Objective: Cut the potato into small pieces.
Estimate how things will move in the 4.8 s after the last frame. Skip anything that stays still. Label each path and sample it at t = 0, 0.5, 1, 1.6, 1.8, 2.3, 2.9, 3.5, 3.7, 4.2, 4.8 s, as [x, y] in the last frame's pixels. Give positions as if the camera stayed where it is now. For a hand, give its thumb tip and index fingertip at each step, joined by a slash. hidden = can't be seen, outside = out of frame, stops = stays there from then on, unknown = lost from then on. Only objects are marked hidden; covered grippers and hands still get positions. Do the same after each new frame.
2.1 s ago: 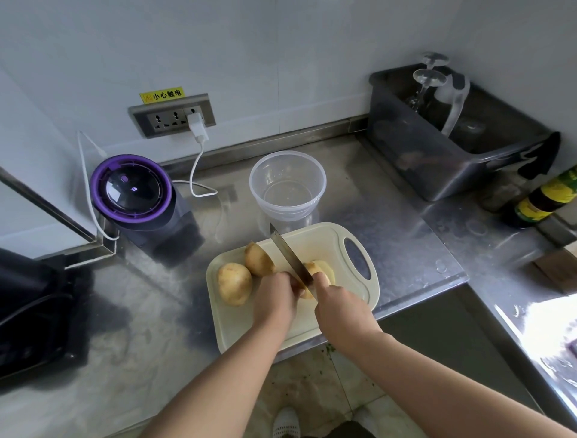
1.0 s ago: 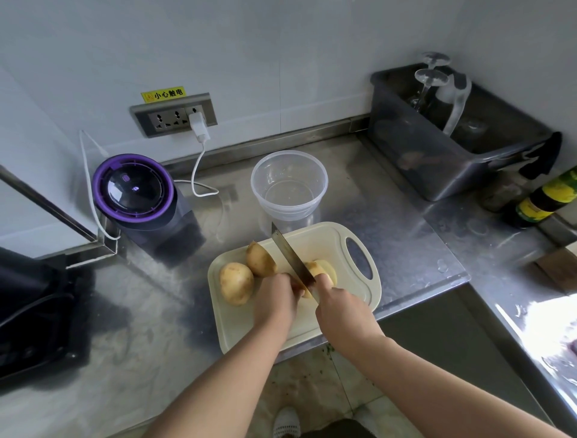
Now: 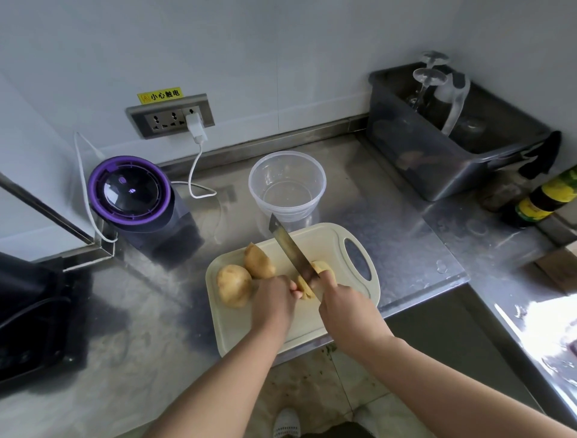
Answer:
steel kitchen cleaver: [299, 259] [329, 251] [324, 250] [322, 253] [320, 254] [314, 285] [302, 310] [301, 311] [300, 310] [303, 311] [313, 290]
small potato end piece: hidden [297, 286] [298, 289] [298, 290] [294, 292] [278, 309] [284, 307] [283, 307] [284, 308] [283, 308] [282, 304]
left hand: [295, 284]/[293, 287] [312, 290]/[295, 271] [306, 288]/[295, 270] [304, 288]/[293, 271] [294, 292]/[291, 272] [280, 312]/[278, 294] [279, 303]/[274, 302] [280, 302]/[276, 302] [281, 302]/[277, 302] [280, 301]/[276, 302] [282, 299]/[281, 297]
right hand: [330, 294]/[319, 280] [355, 280]/[346, 263] [350, 278]/[342, 264] [346, 281]/[339, 269] [346, 283]/[338, 269] [344, 309]/[337, 300] [343, 334]/[328, 322] [348, 335]/[329, 324] [352, 337]/[329, 323] [350, 337]/[331, 325] [346, 317]/[339, 307]

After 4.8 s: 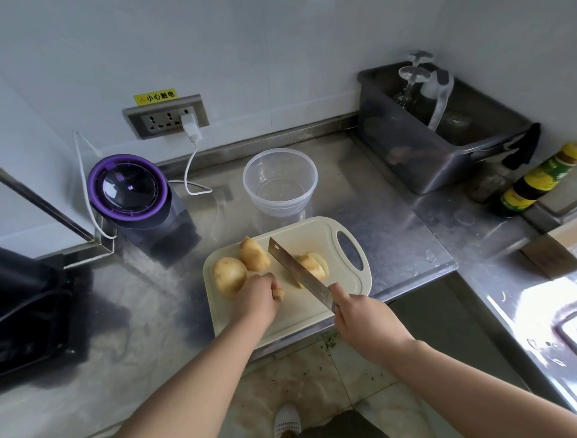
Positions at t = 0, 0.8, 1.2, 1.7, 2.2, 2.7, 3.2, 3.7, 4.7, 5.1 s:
steel kitchen cleaver: [307, 278] [291, 299] [289, 298] [289, 298] [293, 299] [317, 268] [345, 236] [340, 237] [351, 238] [351, 244]
small potato end piece: [278, 294] [279, 299] [278, 300] [278, 300] [277, 298] [284, 290] [284, 290] [284, 290] [298, 242] [298, 241]
left hand: [278, 289]/[277, 288] [278, 296]/[275, 298] [278, 297]/[277, 298] [281, 294]/[275, 298] [277, 294]/[274, 298] [282, 290]/[284, 283] [291, 269]/[289, 262] [286, 289]/[288, 281] [296, 244]/[301, 231] [320, 265]/[333, 247]
right hand: [338, 303]/[332, 294] [332, 326]/[314, 306] [333, 333]/[313, 308] [331, 335]/[310, 303] [333, 337]/[315, 314] [344, 297]/[341, 292] [368, 263]/[364, 259] [363, 262]/[358, 251] [373, 259]/[371, 257] [377, 268]/[374, 267]

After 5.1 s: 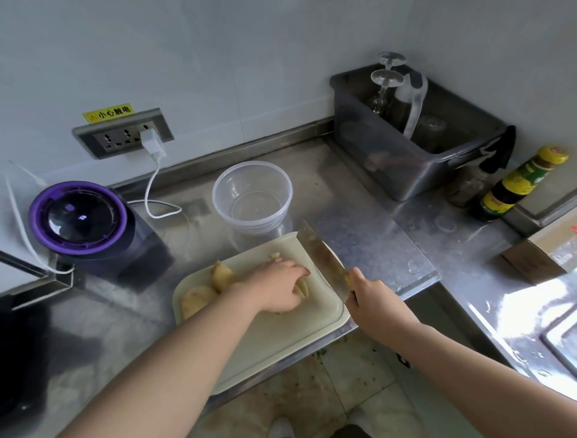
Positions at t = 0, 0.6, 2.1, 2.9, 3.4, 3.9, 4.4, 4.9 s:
steel kitchen cleaver: [328, 265] [325, 268] [304, 267] [318, 264] [319, 294] [308, 302] stops
sliced potato half: [294, 291] [287, 298] [261, 277] [257, 273] [256, 278] stops
small bunch of potato slices: hidden hidden hidden [279, 290] [287, 312] [294, 304] stops
left hand: [297, 288]/[311, 266] [277, 304]/[293, 276] [262, 307]/[263, 294] [282, 296]/[272, 294] [289, 322]/[271, 293] [291, 301]/[285, 296] [284, 300]/[284, 301] [287, 301]/[286, 305]
right hand: [357, 289]/[354, 288] [352, 292]/[349, 287] [330, 287]/[321, 269] [348, 283]/[337, 264] [350, 316]/[346, 305] [342, 331]/[334, 318] [346, 333]/[331, 320] [352, 330]/[336, 319]

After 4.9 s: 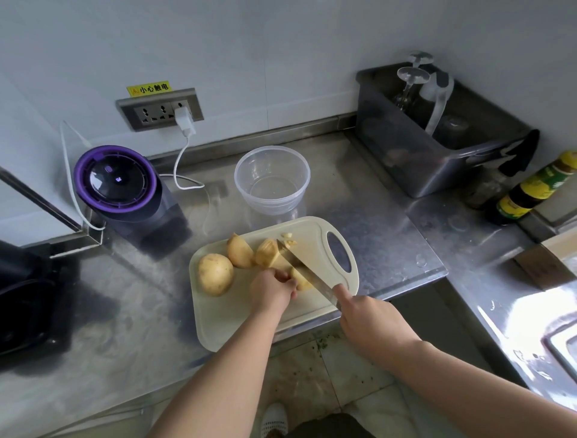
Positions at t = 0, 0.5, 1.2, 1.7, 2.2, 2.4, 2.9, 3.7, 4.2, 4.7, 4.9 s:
steel kitchen cleaver: [312, 277] [311, 280] [311, 282] [316, 277] [309, 283] [305, 281] [310, 282] [325, 281] [317, 286] [313, 289] [315, 284]
left hand: [295, 277]/[294, 281] [297, 277]/[296, 280] [295, 279]/[294, 277] [298, 277]/[295, 281] [296, 280]/[296, 285] [297, 280]/[295, 285] [296, 281]/[295, 284] [275, 269]/[278, 269] [283, 238]/[293, 240] [289, 261]/[306, 274] [282, 244]/[301, 254]
right hand: [355, 308]/[340, 296] [358, 313]/[340, 296] [355, 315]/[335, 296] [360, 308]/[346, 297] [357, 314]/[338, 298] [358, 318]/[334, 298] [354, 314]/[340, 304] [359, 303]/[353, 298] [367, 305]/[344, 292] [364, 296]/[338, 284] [364, 298]/[341, 282]

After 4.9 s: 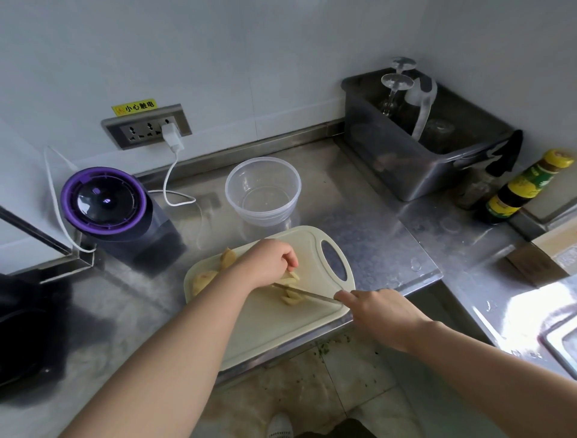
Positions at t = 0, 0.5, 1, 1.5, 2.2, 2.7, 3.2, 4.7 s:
steel kitchen cleaver: [312, 295] [317, 292] [320, 292] [312, 297] [310, 303] [324, 274] [343, 251] [330, 251]
small bunch of potato slices: [291, 294] [291, 296] [292, 301] [290, 306] [289, 300] stops
left hand: [277, 257]/[296, 266] [272, 303]/[282, 294] [292, 295]/[293, 284] [291, 303]/[289, 294] [291, 276]/[302, 288] [261, 233]/[275, 235] [280, 259]/[291, 257] [291, 280]/[291, 286]
right hand: [361, 307]/[337, 291] [362, 308]/[345, 298] [363, 305]/[353, 302] [351, 303]/[342, 303] [348, 303]/[325, 294] [374, 289]/[356, 281] [376, 269]/[368, 263] [363, 266]/[354, 261]

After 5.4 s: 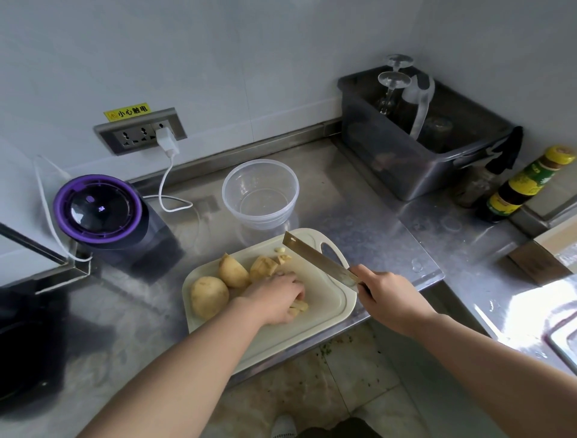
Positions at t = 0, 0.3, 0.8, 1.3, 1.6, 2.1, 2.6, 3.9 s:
steel kitchen cleaver: [325, 264] [325, 278] [312, 292] [295, 306] [294, 306] [285, 306] [278, 305] [316, 268]
sliced potato half: [263, 268] [263, 268] [263, 268] [263, 268] [263, 268] [263, 268] [263, 268] [275, 253]
small bunch of potato slices: [297, 307] [294, 308] [278, 307] [271, 312] [271, 313] [265, 309] [261, 307] [280, 301]
left hand: [293, 307]/[302, 291] [293, 310]/[302, 290] [283, 310]/[271, 295] [271, 317]/[263, 300] [277, 318]/[264, 300] [270, 310]/[257, 299] [266, 310]/[254, 301] [280, 258]/[273, 246]
right hand: [362, 279]/[352, 274] [363, 294]/[355, 288] [354, 309]/[341, 303] [340, 325]/[322, 312] [340, 326]/[322, 315] [329, 322]/[310, 311] [318, 330]/[305, 317] [351, 290]/[341, 282]

